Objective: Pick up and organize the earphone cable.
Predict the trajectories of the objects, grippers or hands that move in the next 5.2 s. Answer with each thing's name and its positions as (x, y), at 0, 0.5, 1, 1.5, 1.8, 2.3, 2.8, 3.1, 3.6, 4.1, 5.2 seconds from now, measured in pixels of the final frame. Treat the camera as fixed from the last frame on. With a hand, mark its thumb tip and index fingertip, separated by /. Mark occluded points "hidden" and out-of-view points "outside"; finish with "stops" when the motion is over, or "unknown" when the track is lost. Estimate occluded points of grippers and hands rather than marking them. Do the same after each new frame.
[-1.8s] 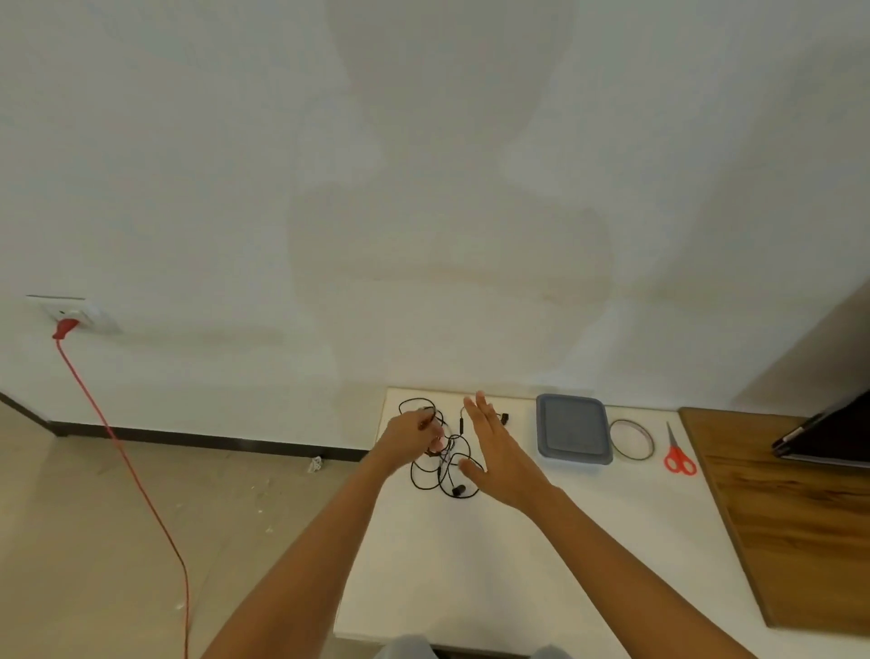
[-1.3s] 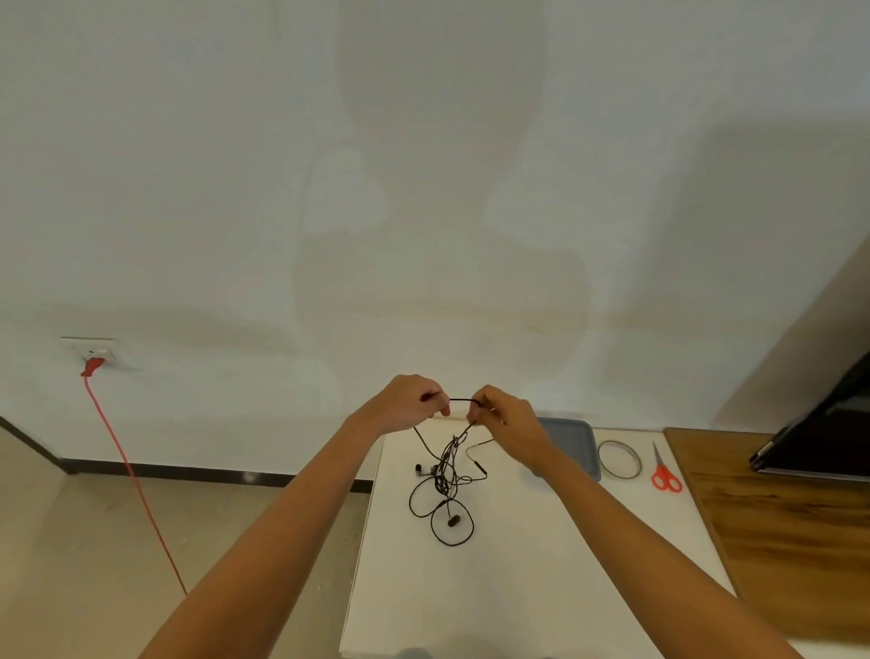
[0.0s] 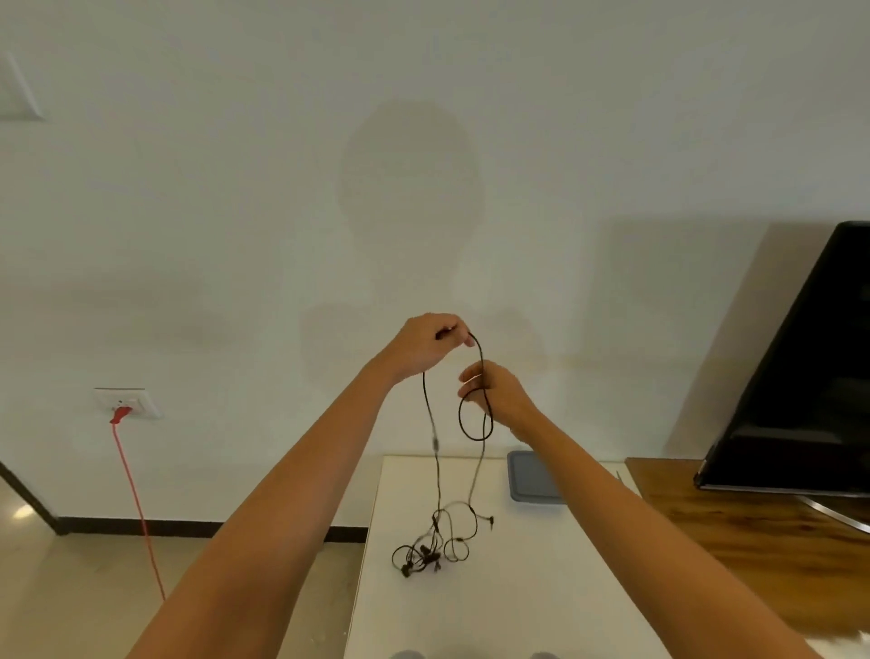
black earphones with silver splitter: (436, 442) (435, 365) (419, 414) (442, 401) (454, 461) (498, 487) (521, 465) (547, 487) (576, 517) (525, 542) (481, 401)
thin black earphones: (430, 546) (438, 527) (500, 526) stops
left hand: (468, 322)/(476, 339) (415, 195)/(429, 209) (398, 335)/(407, 347) (420, 358)/(410, 380) (459, 402)/(445, 348) (472, 485)/(471, 442) (473, 405)/(481, 430) (467, 381)/(476, 414) (479, 412)/(485, 443) (417, 349)/(428, 335) (348, 328)/(367, 344)
right hand: (474, 397)/(462, 382) (463, 451)/(455, 459) (478, 387)/(464, 389) (460, 357)/(455, 370) (471, 391)/(447, 397) (501, 358)/(504, 383) (543, 360)/(538, 368) (532, 427)/(514, 414) (541, 376)/(530, 383) (502, 471)/(496, 499) (550, 435)/(542, 457)

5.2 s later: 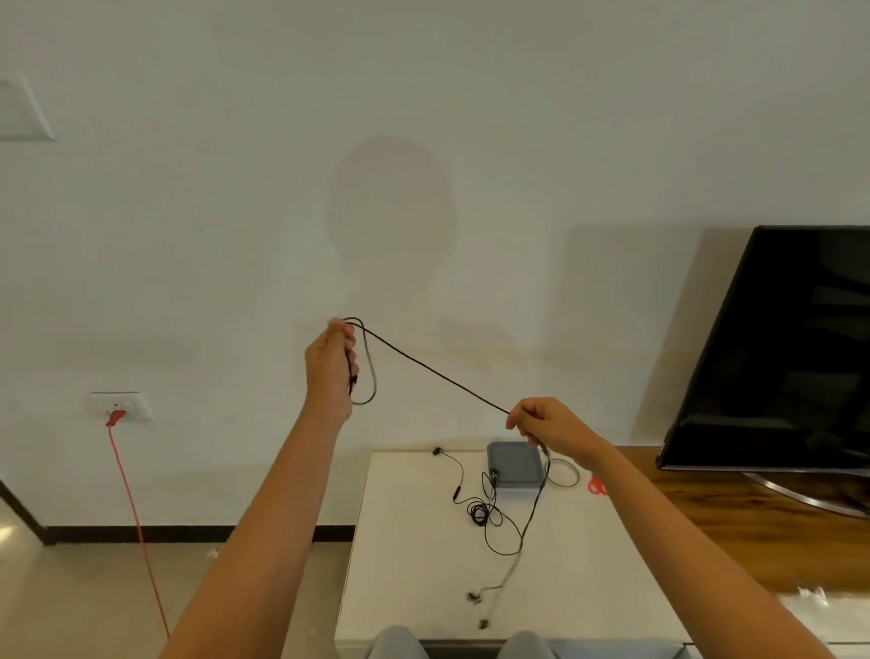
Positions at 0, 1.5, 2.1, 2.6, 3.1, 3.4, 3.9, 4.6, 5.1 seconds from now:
black earphones with silver splitter: (455, 385) (396, 330) (384, 310) (365, 300) (329, 293) (394, 325) (432, 382) (454, 401) (524, 373)
left hand: (336, 320)/(354, 333) (361, 302)/(379, 319) (347, 288)/(366, 304) (330, 275)/(351, 288) (296, 269)/(317, 284) (369, 300)/(382, 317) (408, 329)/(424, 344) (443, 336)/(453, 364) (390, 348)/(401, 375)
right hand: (514, 411)/(508, 430) (477, 408)/(471, 414) (474, 407)/(469, 415) (477, 432)/(469, 448) (494, 452)/(481, 463) (490, 466)/(486, 463) (473, 384)/(466, 392) (452, 367)/(440, 366) (543, 408)/(538, 406)

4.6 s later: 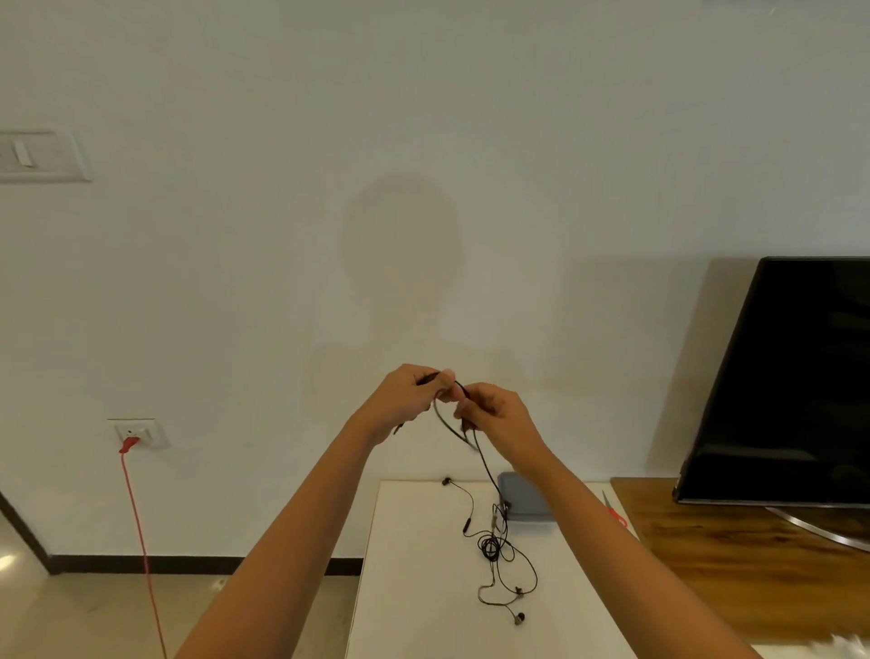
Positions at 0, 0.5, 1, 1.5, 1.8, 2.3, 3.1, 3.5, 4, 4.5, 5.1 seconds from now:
black earphones with silver splitter: (465, 432) (534, 403) (518, 473) (450, 461) (447, 450) (459, 439) (465, 446) (460, 426) (439, 435) (460, 429) (454, 445)
left hand: (453, 367)/(463, 395) (402, 379)/(412, 406) (446, 392)/(453, 424) (429, 377)/(442, 392) (446, 412)/(459, 431) (457, 405)/(475, 418) (467, 425)/(485, 443) (455, 393)/(473, 406) (449, 408)/(463, 425) (457, 401)/(473, 415) (464, 412)/(478, 430)
right hand: (462, 398)/(451, 397) (554, 439)/(549, 437) (476, 401)/(467, 409) (455, 469)/(444, 490) (466, 444)/(465, 464) (472, 396)/(463, 409) (478, 372)/(477, 398) (467, 434)/(460, 459) (460, 430)/(462, 467) (467, 418)/(462, 434) (461, 412)/(462, 434)

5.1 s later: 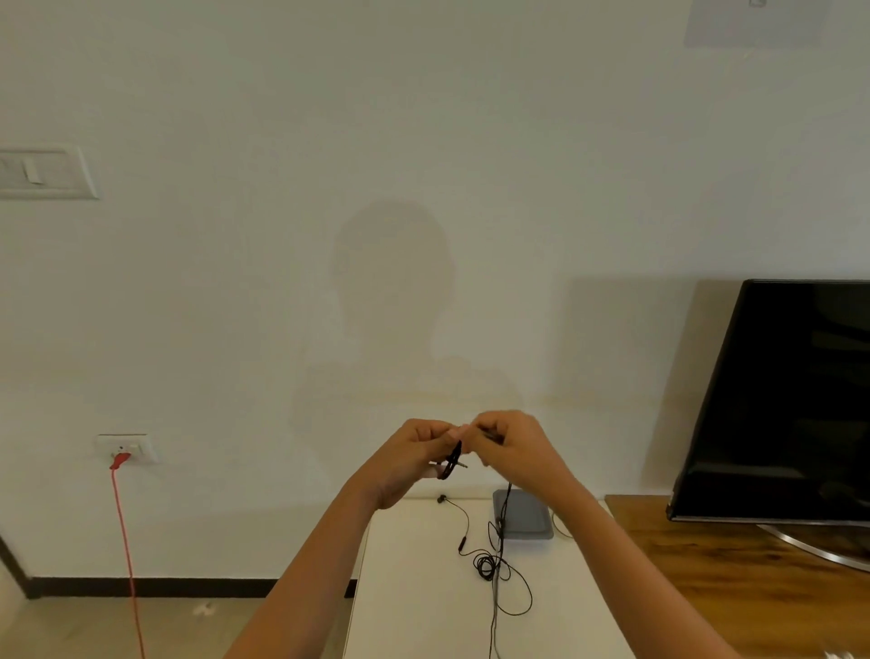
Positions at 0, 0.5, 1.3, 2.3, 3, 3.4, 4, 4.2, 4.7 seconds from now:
black earphones with silver splitter: (453, 459) (438, 481) (432, 456) (445, 451) (444, 468) (438, 511) (446, 511) (450, 502) (470, 498)
left hand: (463, 426)/(476, 445) (454, 453)/(464, 479) (439, 433)/(456, 447) (434, 421)/(453, 432) (450, 448)/(464, 459) (452, 482)/(464, 489) (453, 478)/(471, 493) (457, 457)/(476, 487) (466, 476)/(481, 484)
right hand: (460, 427)/(461, 448) (450, 448)/(469, 427) (449, 479)/(453, 510) (461, 484)/(454, 487) (465, 502)/(449, 502) (453, 489)/(446, 500) (460, 484)/(444, 490) (461, 474)/(450, 479) (469, 469)/(458, 467)

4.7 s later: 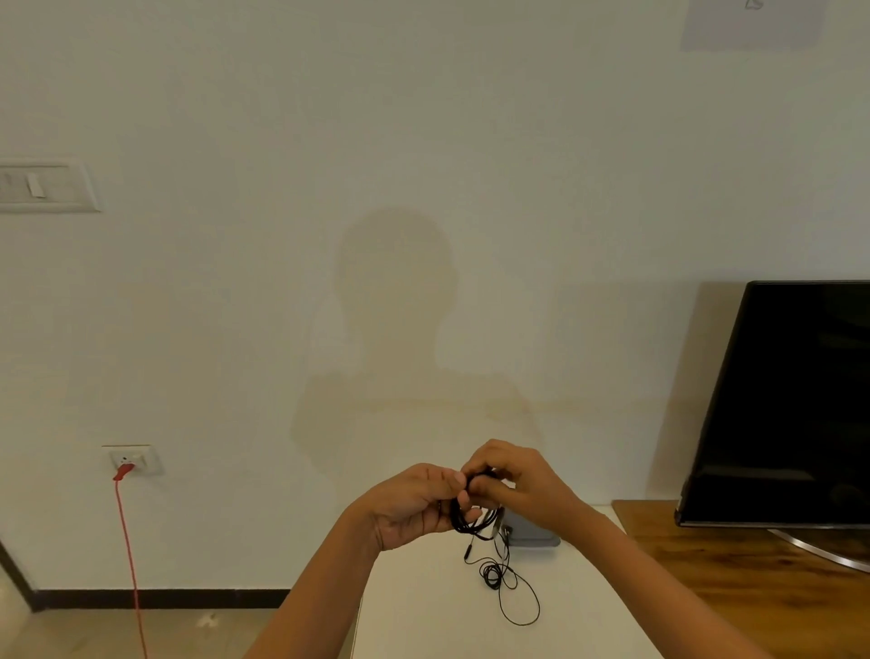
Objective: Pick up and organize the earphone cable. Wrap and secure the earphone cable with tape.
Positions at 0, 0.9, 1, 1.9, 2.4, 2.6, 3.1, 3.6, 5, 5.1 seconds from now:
roll of clear tape: (576, 527) (576, 527) (576, 527) (576, 527) (576, 527) (576, 527) (576, 545) (526, 539) (507, 525) (505, 528)
left hand: (470, 486)/(485, 493) (466, 470)/(476, 492) (465, 472)/(475, 487) (473, 504)/(478, 514) (475, 511)/(483, 513) (478, 509)/(486, 511) (473, 510)/(481, 513) (476, 492)/(485, 502) (497, 502)/(476, 519) (495, 503)/(477, 522)
right hand: (473, 478)/(462, 476) (472, 466)/(462, 461) (477, 464)/(464, 456) (486, 504)/(476, 494) (556, 548)/(552, 542) (580, 557)/(576, 540) (568, 561)/(573, 560) (533, 525)/(532, 515) (514, 477)/(506, 479) (522, 476)/(513, 476)

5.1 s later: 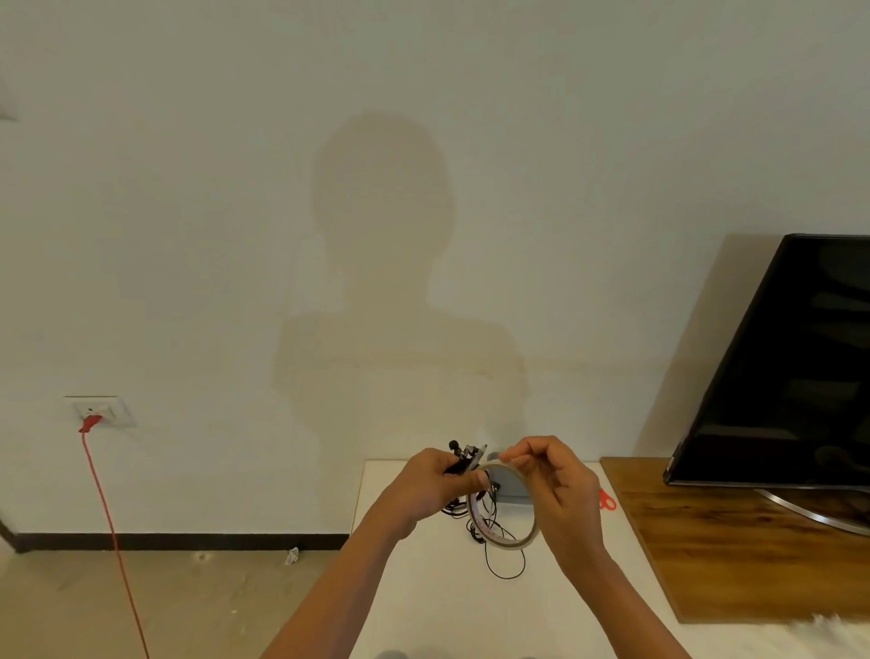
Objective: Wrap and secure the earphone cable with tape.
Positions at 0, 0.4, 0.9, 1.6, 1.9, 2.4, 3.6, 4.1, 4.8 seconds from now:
black earphones with silver splitter: (461, 466) (442, 448) (478, 447) (466, 466) (466, 476) (466, 471) (465, 485) (455, 469) (444, 484)
roll of clear tape: (503, 504) (536, 503) (501, 513) (500, 517) (504, 522) (494, 519) (498, 528) (472, 522) (471, 516)
left hand: (492, 476)/(472, 497) (445, 445)/(462, 454) (490, 458)/(499, 472) (475, 453)/(494, 466) (473, 471)/(485, 475) (475, 460)/(487, 466) (471, 467)/(490, 477) (449, 470)/(468, 485) (445, 477)/(459, 483)
right hand: (526, 451)/(515, 451) (530, 449)/(517, 449) (489, 447)/(477, 445) (472, 449)/(496, 425) (467, 459)/(510, 440) (478, 460)/(502, 454) (461, 467)/(503, 450) (468, 475)/(486, 462) (467, 500)/(464, 491)

